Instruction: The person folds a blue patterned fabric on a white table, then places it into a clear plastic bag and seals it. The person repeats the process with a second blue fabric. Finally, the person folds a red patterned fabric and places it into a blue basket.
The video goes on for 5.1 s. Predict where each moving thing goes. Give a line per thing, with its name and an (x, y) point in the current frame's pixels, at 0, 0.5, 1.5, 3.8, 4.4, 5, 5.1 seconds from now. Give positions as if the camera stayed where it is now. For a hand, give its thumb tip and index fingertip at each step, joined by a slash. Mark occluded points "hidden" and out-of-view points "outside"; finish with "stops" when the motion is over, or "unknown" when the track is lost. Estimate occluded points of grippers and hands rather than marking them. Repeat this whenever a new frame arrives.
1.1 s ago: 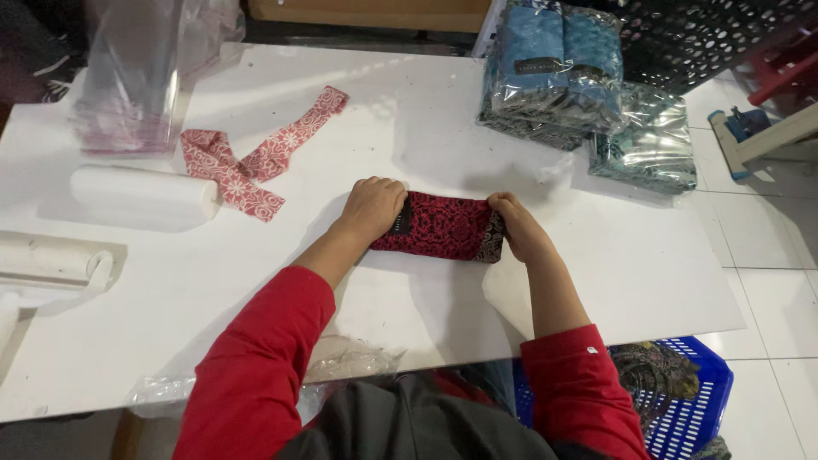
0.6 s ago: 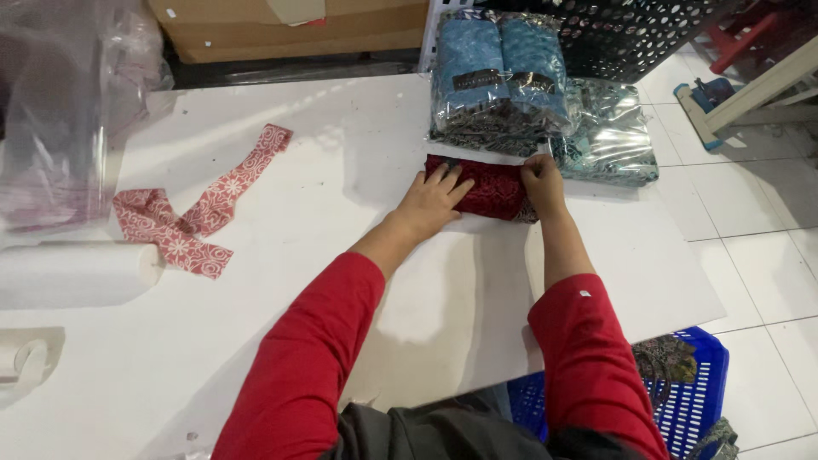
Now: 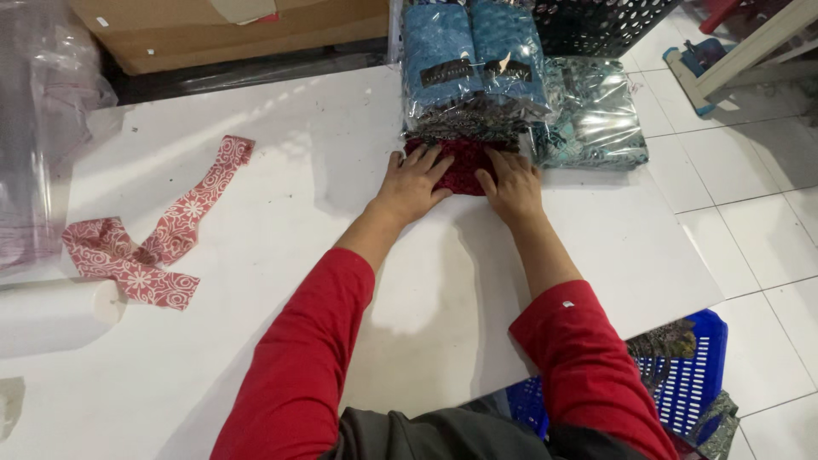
small folded red patterned fabric bag: (463, 167) (487, 186) (438, 151) stops
red, brown and green patchwork tote bag: hidden hidden outside (386, 209) (340, 285) (366, 274) (365, 275)
left hand: (450, 195)/(449, 156) (458, 210)/(460, 174) (494, 368)/(512, 333) outside (150, 273)/(147, 263) (215, 182)/(202, 185) (213, 181)/(204, 179)
right hand: (479, 174)/(491, 149) (503, 186)/(524, 157) outside outside (556, 254)/(549, 246) (466, 162)/(470, 171) (470, 162)/(477, 157)

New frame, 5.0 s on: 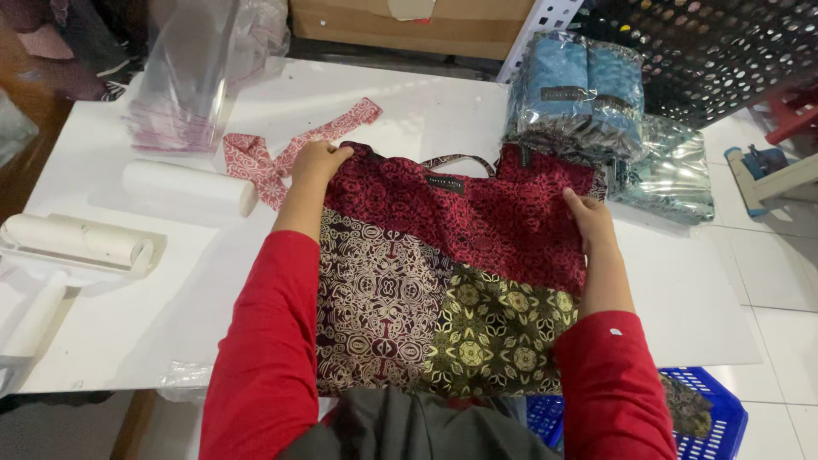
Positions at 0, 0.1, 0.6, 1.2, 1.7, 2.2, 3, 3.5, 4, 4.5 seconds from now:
red, brown and green patchwork tote bag: (450, 268) (452, 268) (496, 242) (524, 210) (475, 246) (465, 301) (465, 286) (459, 256) stops
left hand: (349, 153)/(333, 153) (351, 151)/(338, 148) (343, 86)/(345, 76) (293, 198)/(290, 182) (318, 328)/(323, 303) (283, 360)/(287, 353) (300, 224)/(308, 220) (346, 179)/(343, 177) (339, 179)/(337, 176) (346, 181)/(343, 176)
right hand: (569, 192)/(565, 202) (576, 192)/(580, 191) (793, 172)/(781, 162) (794, 269)/(798, 265) (618, 370)/(620, 345) (665, 432)/(675, 433) (660, 279)/(656, 278) (588, 244)/(588, 243) (573, 245)/(580, 237) (581, 242)/(583, 240)

